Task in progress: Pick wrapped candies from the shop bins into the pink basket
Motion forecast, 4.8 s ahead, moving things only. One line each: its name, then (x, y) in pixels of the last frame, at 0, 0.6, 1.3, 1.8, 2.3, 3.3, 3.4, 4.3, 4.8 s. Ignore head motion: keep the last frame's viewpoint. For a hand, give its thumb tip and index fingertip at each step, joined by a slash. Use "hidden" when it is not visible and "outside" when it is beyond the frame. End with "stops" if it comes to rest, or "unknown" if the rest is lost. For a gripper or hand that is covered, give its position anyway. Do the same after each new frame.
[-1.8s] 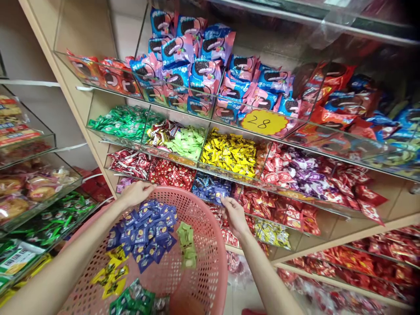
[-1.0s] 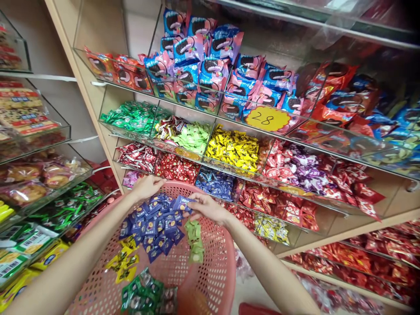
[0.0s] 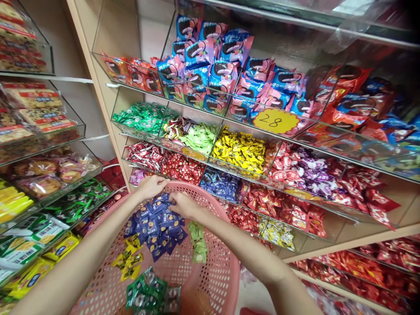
pink plastic basket: (162, 257) (164, 243) (156, 259) (165, 236) (171, 222) (138, 205) (140, 206) (153, 200) (156, 200)
left hand: (170, 181)/(166, 185) (167, 178)/(165, 181) (157, 189)/(155, 192) (165, 175)/(159, 182) unknown
right hand: (170, 208)/(170, 206) (224, 235)/(228, 223) (214, 262)/(212, 249) (219, 241)/(215, 230) (228, 223)/(223, 217) (193, 205)/(190, 199) (194, 205)/(192, 199) (208, 193)/(211, 190) (202, 140)/(202, 143)

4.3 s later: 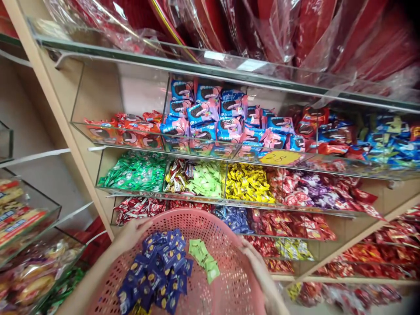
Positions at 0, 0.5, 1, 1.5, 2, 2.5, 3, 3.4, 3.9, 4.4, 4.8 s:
pink plastic basket: (178, 280) (177, 273) (175, 275) (176, 276) (178, 286) (177, 290) (173, 293) (173, 298) (177, 298) (177, 292) (176, 290)
light green wrapped candy: hidden hidden hidden (215, 184) (201, 238) (199, 236) (201, 250) (201, 253) (201, 254) hidden hidden
right hand: (241, 245)/(240, 238) (218, 187)/(217, 189) (214, 187)/(216, 191) (215, 184)/(214, 187) (203, 233)/(204, 235) (200, 235)/(201, 235) (212, 269)/(206, 254) (210, 267)/(209, 265) (210, 274)/(205, 261) (198, 237)/(196, 232) (202, 217)/(201, 207)

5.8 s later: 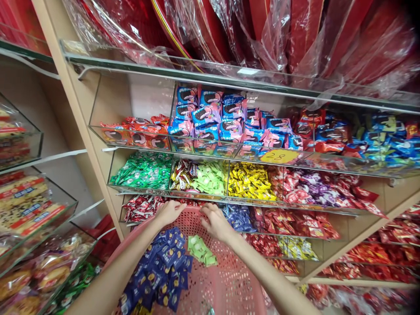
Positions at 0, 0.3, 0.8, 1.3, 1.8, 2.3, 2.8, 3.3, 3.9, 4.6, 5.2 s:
pink plastic basket: (180, 277) (178, 279) (180, 279) (180, 281) (180, 281) (181, 282) (183, 290) (181, 292) (184, 283) (184, 280) (183, 280)
light green wrapped candy: hidden hidden hidden hidden (214, 186) (221, 188) (196, 242) (193, 244) (192, 243) stops
right hand: (203, 219)/(200, 213) (215, 188)/(213, 188) (212, 187)/(214, 189) (213, 190)/(214, 190) (216, 186)/(216, 188) (222, 186)/(222, 188) (201, 243)/(199, 245) (196, 243)/(196, 244) (196, 242)/(197, 243) (201, 178)/(204, 179) (200, 178)/(203, 180)

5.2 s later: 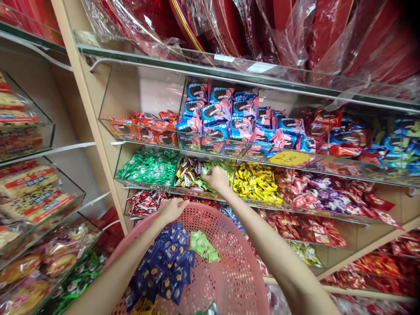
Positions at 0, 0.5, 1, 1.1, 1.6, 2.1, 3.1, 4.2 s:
light green wrapped candy: (203, 179) (206, 176) (204, 198) (201, 213) (200, 234) hidden hidden hidden
light green wrapped candy: hidden hidden hidden hidden hidden hidden (225, 168) (207, 236)
right hand: (204, 176)/(208, 177) (210, 174)/(210, 176) (212, 203)/(211, 208) (211, 217)/(211, 221) (206, 236)/(206, 240) (211, 219)/(211, 221) (229, 173)/(227, 173) (214, 240)/(212, 241)

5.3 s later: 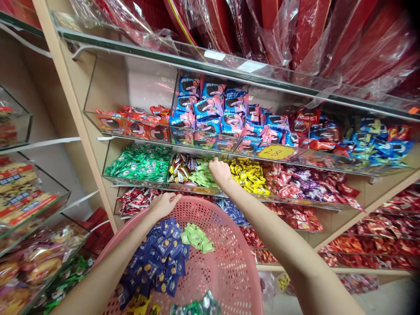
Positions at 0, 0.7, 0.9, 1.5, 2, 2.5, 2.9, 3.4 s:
light green wrapped candy: hidden (211, 185) (207, 188) (198, 230) (192, 234) hidden hidden hidden
right hand: (215, 165)/(213, 167) (210, 184)/(208, 186) (211, 192)/(213, 196) (206, 233)/(207, 233) (196, 239)/(195, 240) (210, 195)/(212, 197) (213, 177)/(213, 173) (210, 178)/(212, 174)

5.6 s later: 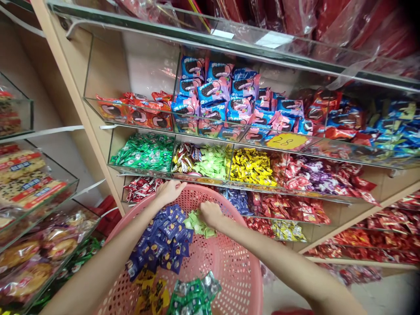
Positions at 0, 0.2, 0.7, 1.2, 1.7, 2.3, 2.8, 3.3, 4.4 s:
light green wrapped candy: hidden hidden hidden hidden hidden hidden (216, 153) (210, 166) (209, 218)
right hand: (202, 214)/(202, 212) (200, 208)/(204, 208) (226, 192)/(230, 205) (223, 193)/(226, 205) (223, 189)/(224, 199) (222, 157)/(217, 157) (220, 157)/(217, 156) (215, 162)/(215, 165) (217, 222)/(211, 221)

